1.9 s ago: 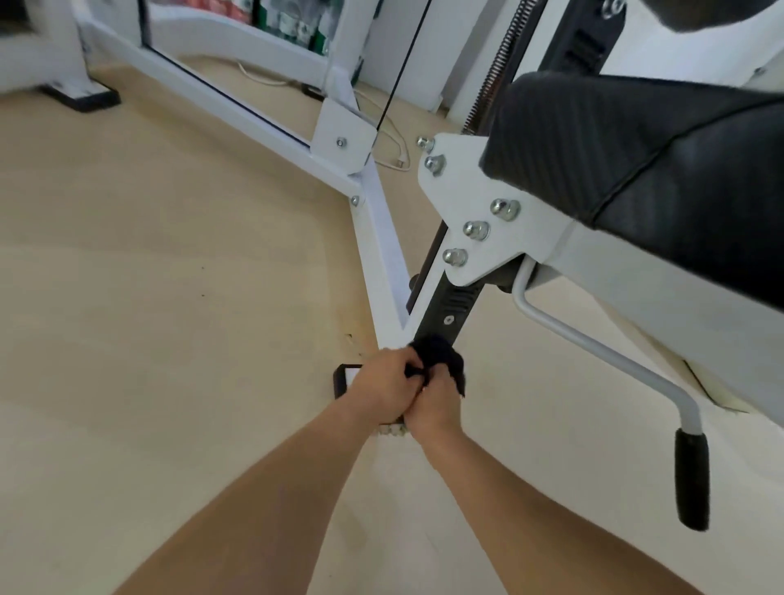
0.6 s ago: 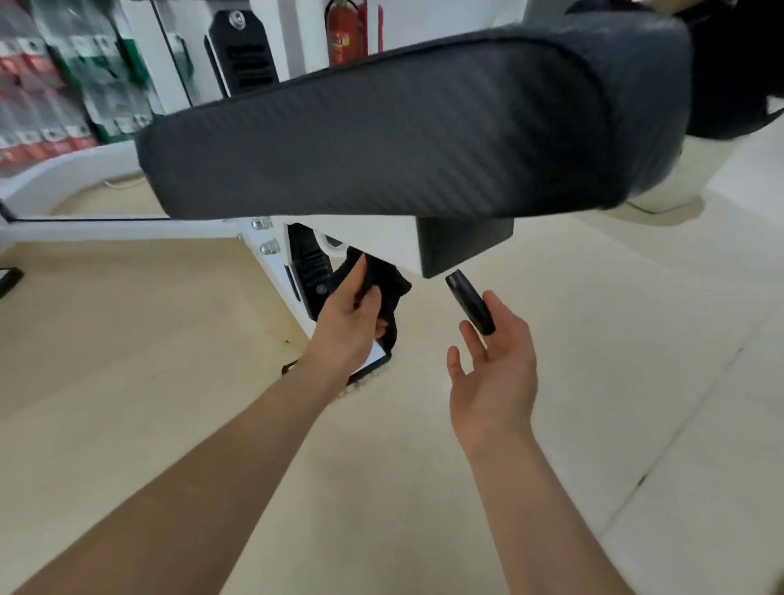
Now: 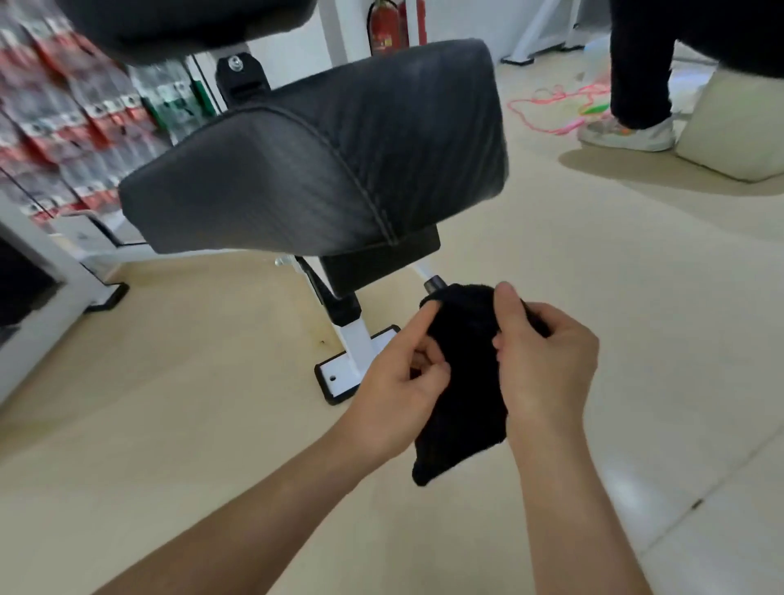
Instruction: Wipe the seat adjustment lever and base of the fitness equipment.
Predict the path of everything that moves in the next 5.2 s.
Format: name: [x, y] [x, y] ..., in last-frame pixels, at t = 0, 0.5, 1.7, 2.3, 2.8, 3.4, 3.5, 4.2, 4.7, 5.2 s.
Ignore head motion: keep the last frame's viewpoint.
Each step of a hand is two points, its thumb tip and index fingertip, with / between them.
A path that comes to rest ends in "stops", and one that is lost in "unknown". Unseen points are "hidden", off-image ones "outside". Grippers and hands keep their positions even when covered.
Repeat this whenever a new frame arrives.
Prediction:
black cleaning cloth: [466, 374] [451, 366] [497, 316] [399, 308] [422, 302] [461, 322] [452, 307] [423, 465] [299, 425] [134, 320]
left hand: [448, 366]/[457, 303] [460, 333]/[477, 316] [429, 274]/[426, 280] [474, 306]/[437, 252] [497, 328]/[467, 277] [462, 333]/[458, 341] [458, 312]/[451, 317] [415, 413]/[398, 434] [304, 389]/[278, 407] [133, 301]/[152, 303]
right hand: [502, 282]/[487, 323] [418, 237]/[422, 247] [485, 300]/[466, 288] [399, 259]/[399, 254] [436, 269]/[428, 258] [472, 327]/[487, 327] [460, 297]/[467, 301] [418, 453]/[390, 405] [312, 426]/[307, 409] [198, 345]/[152, 337]

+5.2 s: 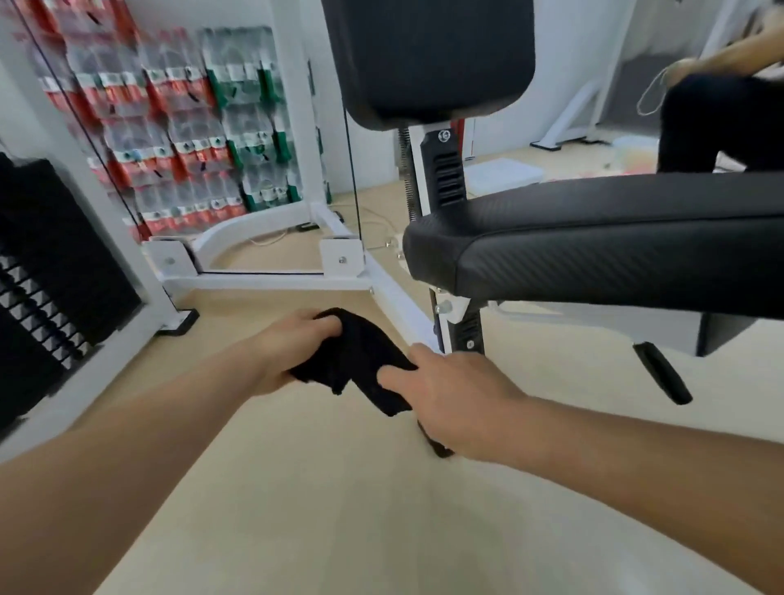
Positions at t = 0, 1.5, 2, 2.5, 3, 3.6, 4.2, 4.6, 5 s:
black cleaning cloth: [353, 356] [393, 289] [394, 266] [429, 273] [421, 267] [429, 303] [420, 369] [433, 343] [426, 343]
left hand: [340, 336]/[351, 340] [391, 298]/[393, 301] [369, 265]/[375, 272] [424, 271]/[435, 262] [431, 224]/[440, 215] [429, 254]/[432, 257] [416, 350]/[418, 355] [439, 324]/[433, 321] [431, 310]/[425, 321]
right hand: [433, 387]/[387, 375] [381, 306]/[380, 291] [385, 286]/[412, 249] [398, 300]/[425, 255] [391, 301]/[420, 264] [442, 319]/[448, 320] [442, 358]/[442, 352] [453, 326]/[453, 328] [458, 305]/[458, 314]

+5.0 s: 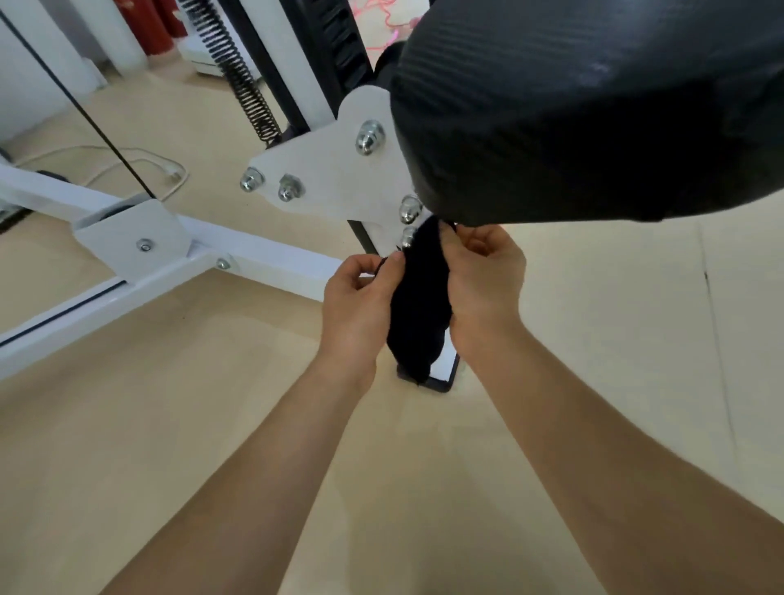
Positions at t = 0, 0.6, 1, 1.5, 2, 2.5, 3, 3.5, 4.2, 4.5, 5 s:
black cleaning cloth: [420, 301] [394, 322] [424, 313] [413, 266] [446, 237] [428, 264] [403, 270] [349, 217] [368, 211] [301, 101] [277, 39]
left hand: [400, 252]/[397, 272] [409, 228]/[397, 263] [436, 263]/[445, 252] [422, 253]/[426, 252] [430, 256]/[485, 207] [435, 282]/[439, 245] [406, 305]/[408, 255] [316, 155]/[322, 165] [365, 197]/[361, 189] [270, 71]/[257, 67] [250, 20]/[262, 11]
right hand: [434, 225]/[441, 237] [416, 308]/[434, 286] [447, 264]/[465, 266] [433, 244]/[427, 224] [454, 232]/[452, 186] [422, 272]/[417, 246] [395, 274]/[389, 259] [373, 239]/[376, 209] [334, 275]/[348, 211] [293, 177]/[294, 112] [234, 71]/[253, 24]

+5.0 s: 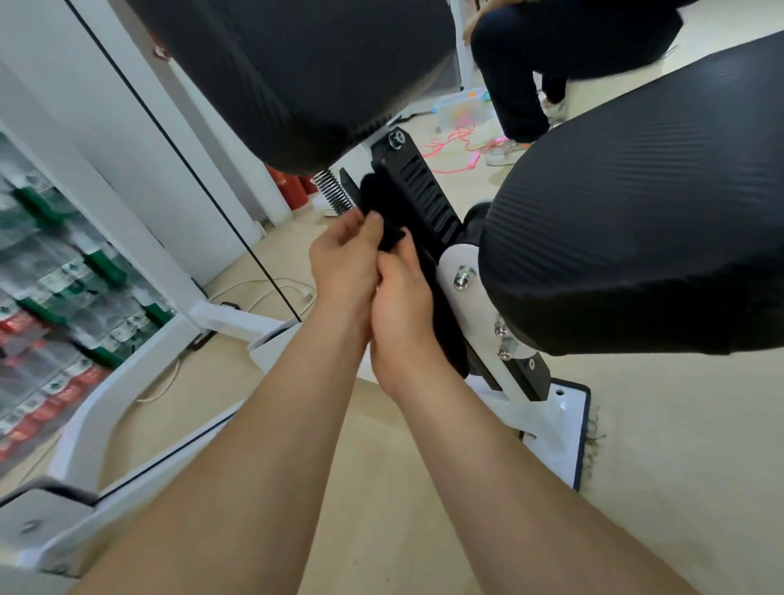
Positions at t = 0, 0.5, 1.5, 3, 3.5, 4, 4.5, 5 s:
black cleaning cloth: [394, 227] [367, 201] [420, 330] [524, 364] [521, 371] [481, 390] [443, 307] [414, 298]
left hand: [378, 219]/[386, 215] [386, 216]/[391, 217] [411, 320]/[413, 331] [503, 367]/[491, 357] [513, 377]/[512, 364] [473, 370]/[475, 365] [418, 291]/[414, 281] [409, 286]/[403, 273]
right hand: [369, 255]/[378, 218] [383, 277]/[388, 227] [407, 372]/[414, 322] [536, 350]/[544, 333] [538, 365]/[537, 347] [492, 420]/[480, 417] [441, 368]/[437, 333] [425, 313]/[411, 309]

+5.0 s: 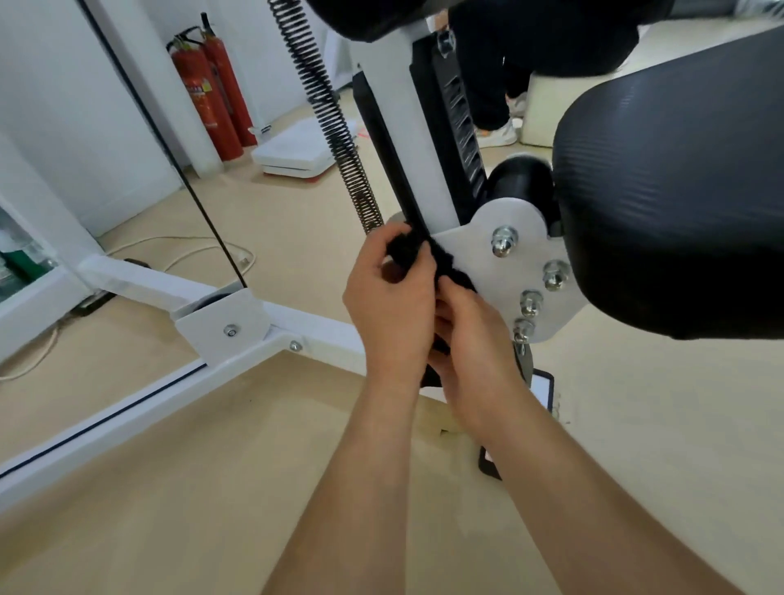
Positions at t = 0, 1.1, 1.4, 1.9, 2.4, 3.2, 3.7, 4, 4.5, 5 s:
black cleaning cloth: [426, 264] [433, 315] [440, 270] [429, 251] [451, 271] [460, 285] [504, 348] [517, 447] [506, 440] [486, 437]
left hand: [423, 247]/[423, 229] [424, 334]/[425, 293] [427, 273]/[443, 245] [415, 260]/[427, 231] [438, 299]/[462, 251] [474, 285]/[474, 262] [507, 309]/[512, 299] [481, 437]/[478, 429] [529, 492]/[510, 436] [445, 418]/[450, 410]
right hand: [434, 284]/[414, 278] [427, 346]/[410, 325] [438, 314]/[428, 282] [442, 306]/[435, 248] [456, 315]/[467, 258] [439, 360]/[452, 287] [504, 360]/[502, 358] [554, 453]/[541, 426] [529, 480]/[518, 437] [503, 441]/[503, 425]

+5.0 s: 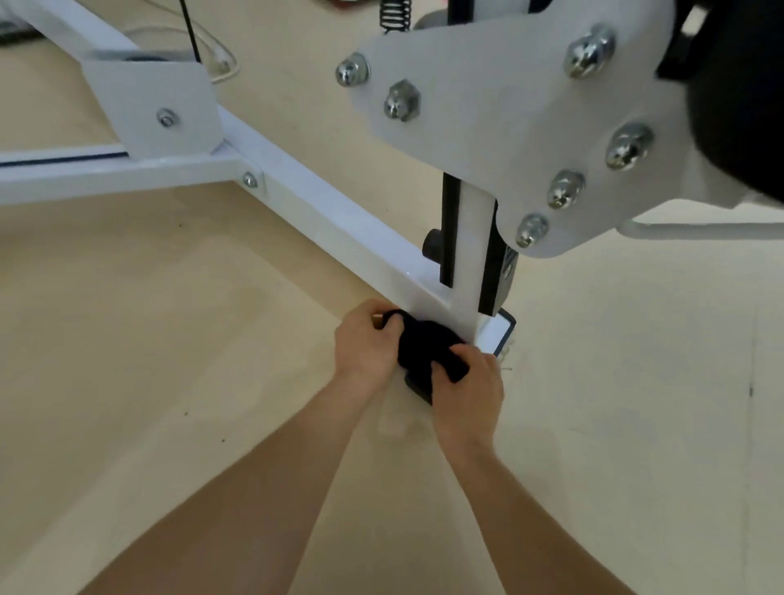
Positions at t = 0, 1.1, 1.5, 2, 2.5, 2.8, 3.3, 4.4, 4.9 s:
black cleaning cloth: [425, 350] [474, 335] [441, 294] [469, 156] outside outside outside hidden hidden
left hand: [390, 316]/[399, 311] [466, 316]/[477, 323] [408, 278]/[418, 283] [449, 136]/[469, 170] outside outside outside unknown
right hand: [441, 360]/[447, 345] [450, 360]/[454, 346] [445, 308]/[444, 296] [445, 165]/[443, 110] outside outside outside unknown

